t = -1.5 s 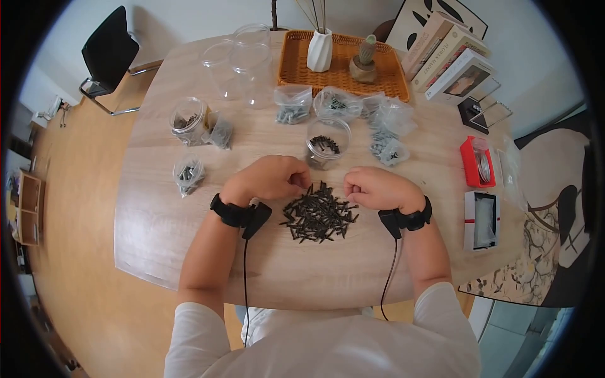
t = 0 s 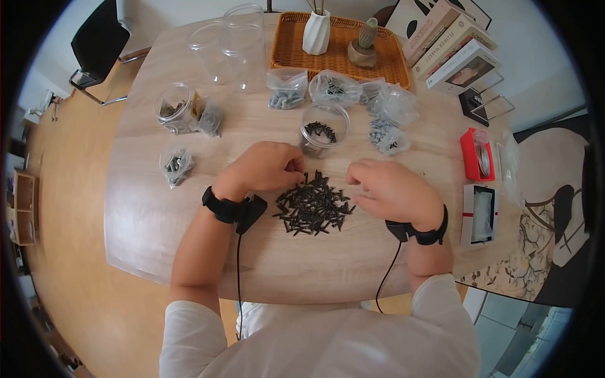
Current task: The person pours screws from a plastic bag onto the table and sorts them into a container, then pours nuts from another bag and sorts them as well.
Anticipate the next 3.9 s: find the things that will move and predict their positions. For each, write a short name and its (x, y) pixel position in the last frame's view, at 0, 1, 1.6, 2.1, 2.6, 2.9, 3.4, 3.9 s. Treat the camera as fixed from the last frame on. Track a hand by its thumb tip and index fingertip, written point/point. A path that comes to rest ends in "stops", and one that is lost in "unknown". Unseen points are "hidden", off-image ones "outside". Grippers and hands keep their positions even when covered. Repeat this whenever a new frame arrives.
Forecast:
black screw: hidden hidden hidden (344, 187) (370, 140) (375, 128) hidden hidden
left hand: (297, 178)/(296, 171) (299, 177)/(295, 171) (302, 171)/(295, 167) (300, 168)/(294, 165) (299, 169)/(293, 166) (299, 171)/(295, 168) (296, 173)/(297, 169) (281, 192)/(290, 179)
right hand: (359, 199)/(358, 183) (335, 212)/(340, 206) (337, 202)/(341, 196) (347, 188)/(345, 177) (369, 147)/(375, 139) (381, 136)/(385, 123) (394, 168)/(393, 135) (353, 205)/(346, 189)

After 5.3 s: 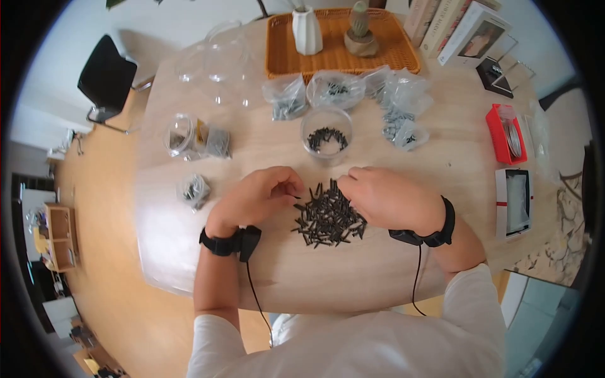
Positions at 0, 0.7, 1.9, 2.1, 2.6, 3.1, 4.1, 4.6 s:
left hand: (291, 204)/(298, 190) (309, 171)/(320, 153) (298, 208)/(298, 199) (300, 203)/(299, 195) (302, 200)/(306, 193) (303, 200)/(308, 194) (304, 157)/(315, 150) (315, 199)/(317, 200)
right hand: (355, 204)/(354, 196) (356, 204)/(357, 194) (356, 197)/(354, 191) (355, 195)/(350, 189) (351, 174)/(342, 162) (361, 146)/(366, 116) (357, 179)/(368, 171) (361, 208)/(357, 197)

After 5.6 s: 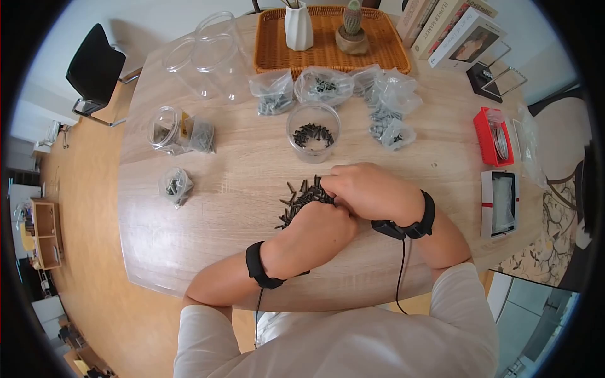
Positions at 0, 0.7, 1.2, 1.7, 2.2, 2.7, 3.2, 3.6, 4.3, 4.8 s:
black screw: hidden (305, 169) (306, 153) (315, 168) (332, 184) (328, 186) hidden hidden (330, 189) (332, 190)
black screw: hidden (329, 139) (333, 156) (330, 171) (347, 189) (342, 187) (339, 189) (340, 187) (348, 188) (342, 193)
left hand: (330, 232)/(334, 228) (295, 179)/(303, 163) (301, 163)/(311, 145) (309, 178)/(320, 162) (322, 189)/(326, 173) (320, 195)/(324, 183) (322, 195)/(327, 183) (319, 194)/(328, 181) (319, 195)/(326, 181) (327, 202)/(329, 187)
right hand: (339, 199)/(339, 193) (338, 147)/(331, 133) (332, 161)/(329, 146) (335, 173)/(334, 162) (343, 188)/(353, 175) (340, 191)/(344, 182) (341, 192)/(344, 184) (343, 188)/(349, 181) (341, 186)/(349, 181) (335, 193)/(347, 178)

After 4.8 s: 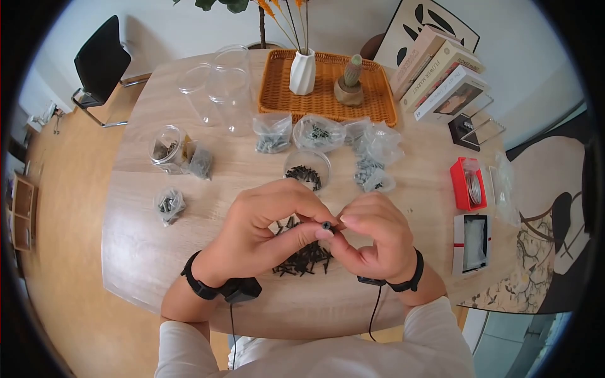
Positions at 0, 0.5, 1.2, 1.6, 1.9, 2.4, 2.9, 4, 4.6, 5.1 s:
left hand: (321, 235)/(324, 223) (312, 226)/(320, 219) (283, 186)/(287, 177) (267, 220)/(276, 218) (272, 222)/(278, 217) (269, 216)/(272, 218) (272, 219)/(278, 214) (286, 211)/(289, 207) (271, 161)/(265, 125) (267, 232)/(269, 218)
right hand: (326, 229)/(341, 217) (328, 222)/(334, 208) (341, 199)/(341, 189) (343, 235)/(344, 232) (341, 237)/(341, 236) (339, 233)/(342, 229) (333, 209)/(327, 203) (332, 204)/(329, 187) (334, 204)/(333, 187) (343, 251)/(342, 231)

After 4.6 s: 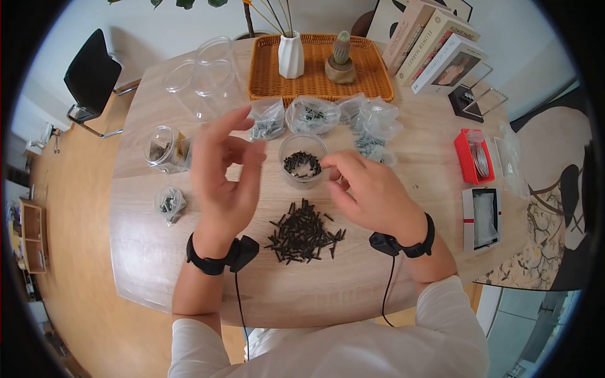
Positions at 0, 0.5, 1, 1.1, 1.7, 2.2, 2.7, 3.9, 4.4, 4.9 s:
left hand: (260, 148)/(248, 112) (269, 221)/(269, 206) (270, 216)/(272, 208) (270, 215)/(273, 208) (270, 225)/(272, 220) (274, 221)/(275, 217) (285, 169)/(287, 162) (272, 220)/(277, 217) stops
right hand: (331, 186)/(329, 169) (348, 234)/(345, 214) (337, 234)/(334, 216) (336, 230)/(333, 215) (336, 228)/(331, 219) (335, 226)/(334, 223) (337, 227)/(334, 222) (316, 205)/(308, 196) (326, 179)/(319, 158) (330, 207)/(330, 202)

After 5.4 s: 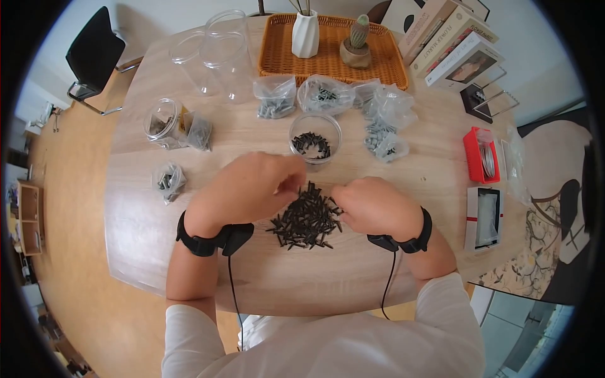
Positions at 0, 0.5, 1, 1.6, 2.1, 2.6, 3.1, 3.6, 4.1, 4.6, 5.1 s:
black screw: hidden hidden hidden hidden hidden (334, 202) (359, 138) (348, 146) (338, 154) hidden hidden
left hand: (291, 194)/(293, 184) (295, 131)/(289, 94) (285, 185)/(292, 183) (293, 189)/(287, 183) (289, 187)/(286, 182) (282, 193)/(285, 187) (284, 193)/(287, 190) (312, 176)/(303, 171) (314, 177)/(307, 169) (295, 174)/(302, 168) (296, 184)/(303, 177)

